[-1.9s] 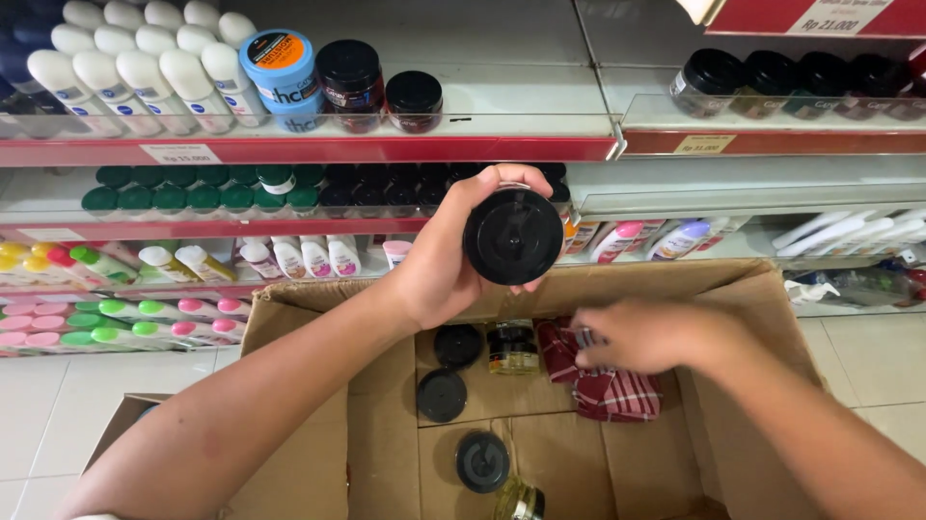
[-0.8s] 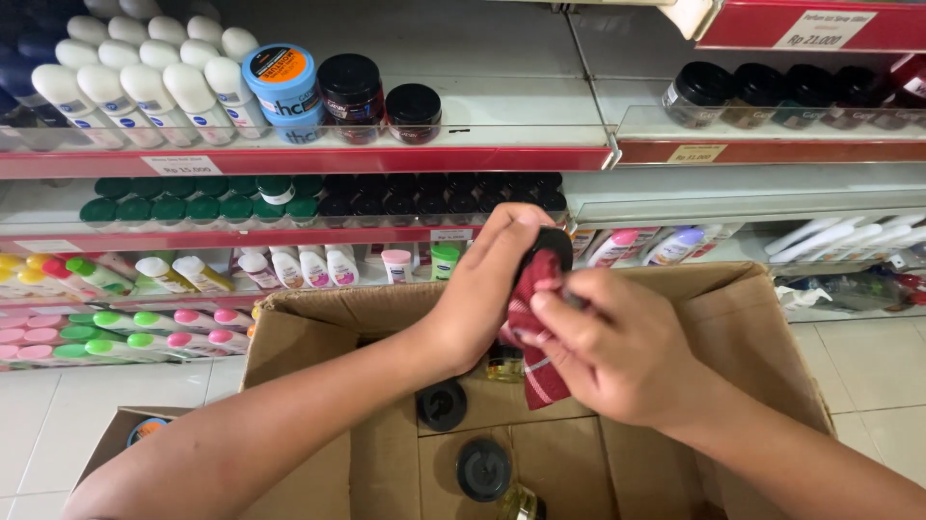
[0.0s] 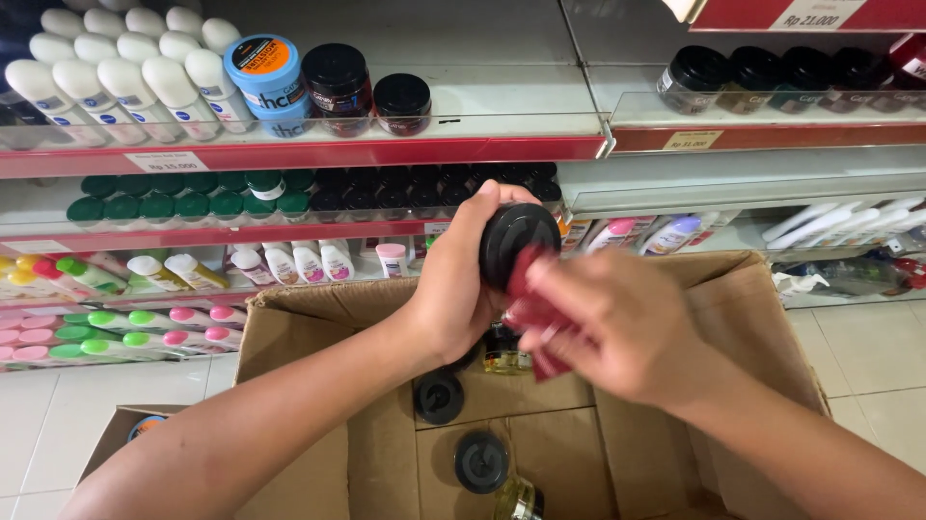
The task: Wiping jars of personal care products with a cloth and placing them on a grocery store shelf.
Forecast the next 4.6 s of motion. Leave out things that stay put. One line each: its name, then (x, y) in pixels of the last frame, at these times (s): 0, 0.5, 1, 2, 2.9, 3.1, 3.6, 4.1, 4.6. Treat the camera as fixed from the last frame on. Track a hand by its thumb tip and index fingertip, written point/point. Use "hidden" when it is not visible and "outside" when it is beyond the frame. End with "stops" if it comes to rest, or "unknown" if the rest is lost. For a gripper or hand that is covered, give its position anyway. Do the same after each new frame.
red jar with black lid: (519, 246) (529, 249) (535, 276) (526, 276) (524, 281) (521, 285) (514, 266) (538, 271) (554, 329)
red plaid cloth: (538, 315) (534, 326) (571, 303) (564, 310) (589, 302) (572, 320) (579, 306) (537, 322) (587, 282)
left hand: (488, 185)/(530, 212) (498, 200)/(536, 223) (516, 216)/(546, 237) (504, 216)/(537, 232) (494, 213)/(546, 235) (499, 227)/(544, 245) (486, 204)/(540, 225) (512, 228)/(557, 244) (545, 269)/(580, 282)
right hand: (529, 339)/(545, 271) (520, 317)/(527, 272) (553, 269)/(568, 230) (543, 283)/(553, 237) (562, 284)/(566, 238) (536, 309)/(538, 261) (556, 287)/(564, 248) (517, 328)/(533, 275) (566, 238)/(563, 207)

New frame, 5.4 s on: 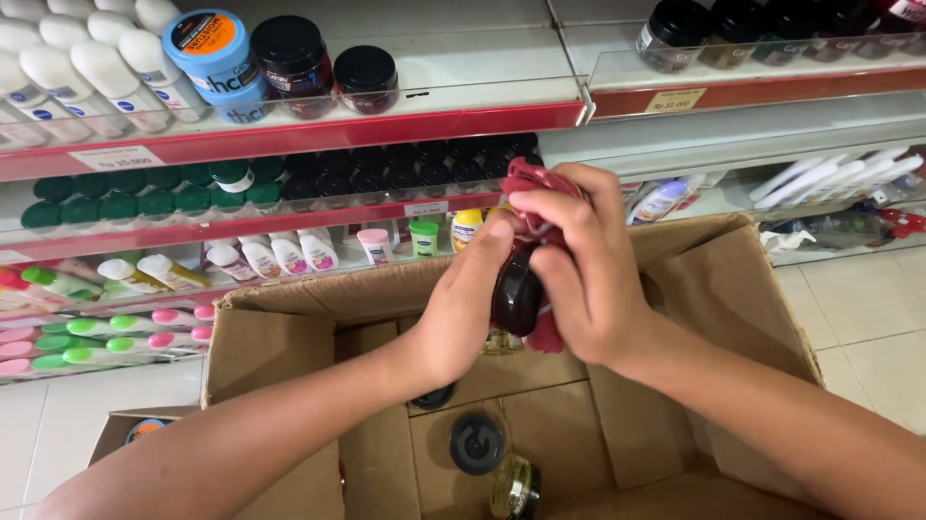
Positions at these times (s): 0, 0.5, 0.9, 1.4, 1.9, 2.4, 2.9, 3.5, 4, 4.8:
red jar with black lid: (515, 293) (523, 310) (534, 309) (532, 315) hidden hidden hidden (489, 219) (519, 285) (531, 264)
red plaid cloth: (543, 238) (544, 208) (567, 207) (562, 227) (530, 273) (513, 276) (498, 256) (548, 246) (551, 276) (568, 388)
left hand: (494, 223)/(542, 227) (511, 246)/(551, 255) (521, 246)/(555, 272) (518, 256)/(556, 258) (529, 278)/(559, 278) (538, 310)/(569, 277) (530, 289)/(547, 268) (431, 163)/(512, 179) (488, 223)/(524, 229) (561, 313)/(533, 222)
right hand: (539, 246)/(525, 196) (541, 252)/(525, 211) (578, 235)/(549, 189) (554, 279)/(535, 238) (515, 337)/(484, 313) (512, 335)/(480, 301) (493, 303)/(473, 286) (558, 209)/(552, 170) (507, 363)/(528, 249) (558, 225)/(516, 242)

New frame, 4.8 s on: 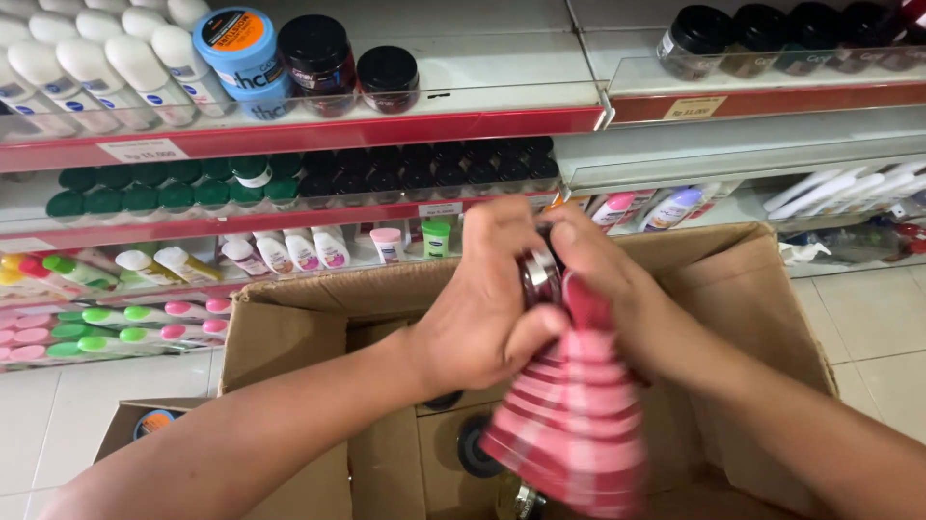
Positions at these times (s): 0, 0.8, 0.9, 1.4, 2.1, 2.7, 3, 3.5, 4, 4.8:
red jar with black lid: (540, 274) (524, 261) (516, 255) (537, 276) (545, 301) (516, 292) (528, 280) (541, 265) (532, 266) (510, 251)
red plaid cloth: (574, 397) (583, 272) (571, 274) (582, 286) (600, 300) (544, 319) (604, 267) (572, 272) (557, 282) (569, 308)
left hand: (568, 323)/(543, 234) (533, 240)/(548, 216) (532, 233)/(526, 214) (557, 268)/(555, 253) (572, 316)/(587, 297) (505, 239)/(554, 250) (541, 256)/(567, 255) (535, 245)/(562, 236) (506, 251)/(544, 268) (472, 198)/(526, 205)
right hand: (566, 236)/(525, 252) (548, 282)/(565, 225) (514, 326)/(543, 251) (579, 271)/(590, 200) (566, 270)/(567, 237) (505, 351)/(492, 239) (569, 278)/(580, 201) (542, 285)/(561, 204) (517, 289)/(540, 225) (537, 315)/(553, 248)

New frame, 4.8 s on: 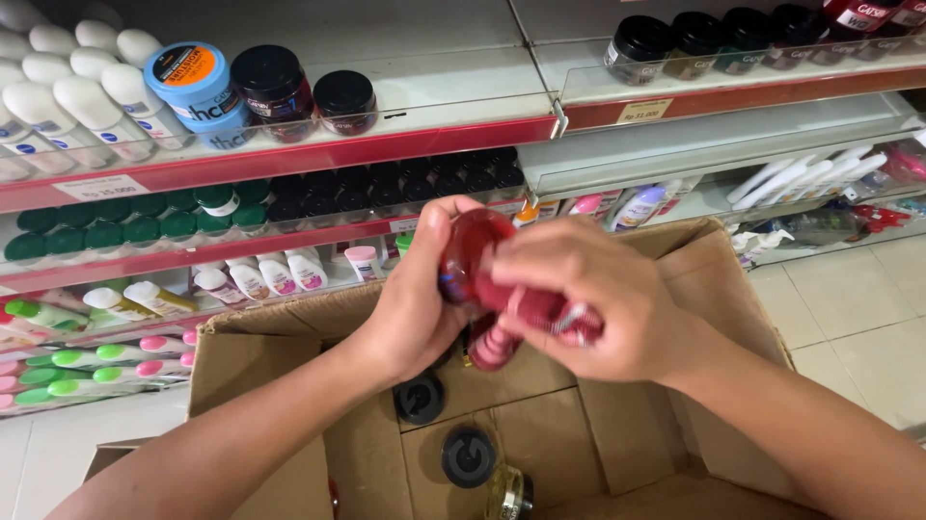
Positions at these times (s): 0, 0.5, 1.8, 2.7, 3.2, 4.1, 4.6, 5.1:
red jar with black lid: (472, 257) (477, 279) (498, 297) (494, 311) (501, 289) (510, 244) (494, 292) (493, 263)
red plaid cloth: (527, 309) (533, 336) (582, 277) (531, 378) (508, 357) (535, 313) (527, 285) (529, 313)
left hand: (430, 208)/(485, 212) (443, 223)/(489, 233) (467, 265)/(497, 243) (509, 389)/(496, 282) (470, 308)/(481, 254) (506, 276)/(492, 208) (483, 225)/(519, 253) (526, 291)/(509, 194)
right hand: (499, 318)/(505, 252) (502, 312)/(510, 289) (572, 245)/(587, 205) (518, 284)/(482, 250) (506, 324)/(504, 250) (516, 299)/(515, 210) (500, 336)/(496, 238) (494, 336)/(498, 218)

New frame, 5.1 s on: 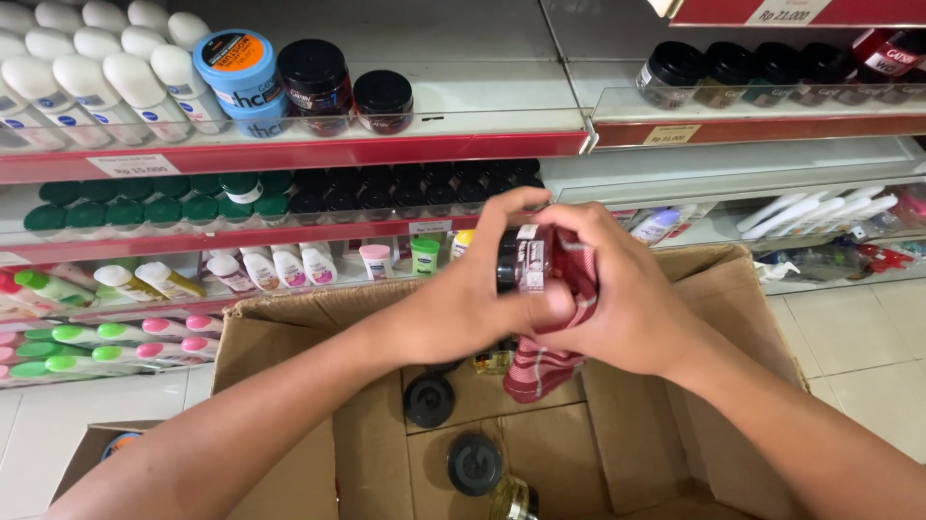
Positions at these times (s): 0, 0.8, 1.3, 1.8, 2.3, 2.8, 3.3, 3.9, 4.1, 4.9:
red jar with black lid: (525, 266) (517, 244) (524, 268) (520, 277) (507, 259) (518, 267) (528, 286) (531, 278) (535, 302) (538, 239)
red plaid cloth: (557, 318) (594, 286) (553, 298) (572, 288) (553, 306) (575, 309) (566, 305) (557, 310) (574, 319) (634, 333)
left hand: (561, 296)/(545, 198) (494, 209)/(540, 198) (525, 251)/(548, 232) (511, 238)/(539, 270) (471, 195)/(523, 222) (473, 194)/(526, 225) (516, 248)/(536, 235) (502, 278)/(515, 242) (530, 326)/(536, 270) (568, 312)/(506, 215)
right hand: (518, 339)/(535, 221) (571, 293)/(583, 193) (521, 323)/(553, 208) (547, 266)/(555, 211) (516, 313)/(536, 218) (557, 298)/(543, 227) (542, 293)/(540, 252) (517, 327)/(536, 256) (558, 284)/(563, 267) (548, 313)/(547, 233)

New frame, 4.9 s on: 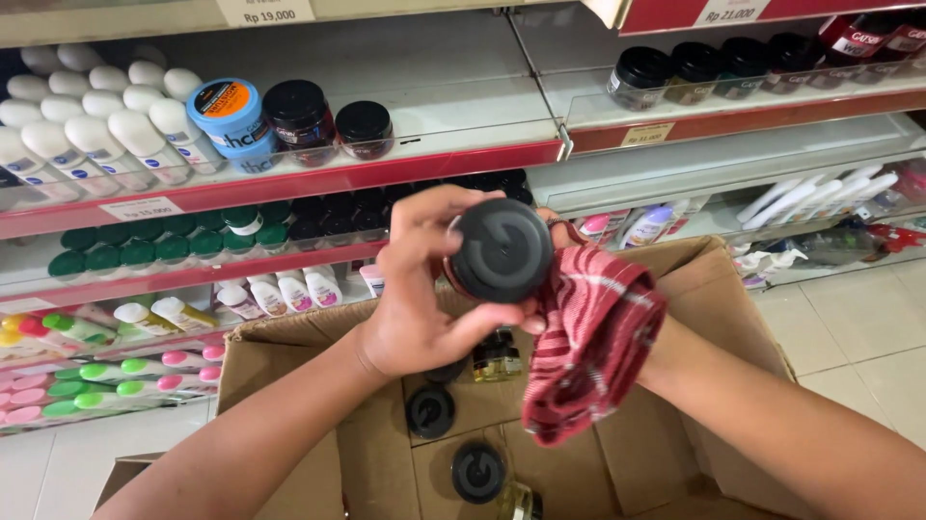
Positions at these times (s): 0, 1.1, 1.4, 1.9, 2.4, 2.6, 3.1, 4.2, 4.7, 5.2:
red jar with black lid: (498, 251) (492, 272) (496, 279) (463, 324) (467, 242) (440, 215) (446, 206) (369, 138) (331, 113) (329, 121)
red plaid cloth: (590, 335) (521, 307) (528, 298) (486, 349) (560, 324) (628, 392) (613, 391) stops
left hand: (522, 319)/(458, 232) (455, 237)/(506, 241) (483, 260)/(506, 238) (458, 242)/(516, 267) (431, 207)/(447, 193) (378, 180)/(432, 169) (419, 181)/(439, 179) (320, 150)/(320, 126) (286, 151)/(287, 98) (313, 195)/(306, 118)
right hand: (518, 321)/(514, 244) (486, 306)/(515, 244) (513, 264)/(526, 240) (472, 369)/(428, 280) (503, 295)/(515, 257) (543, 389)/(553, 354) (529, 325)/(505, 304) (394, 181)/(390, 112) (356, 144)/(344, 65) (360, 142)/(324, 90)

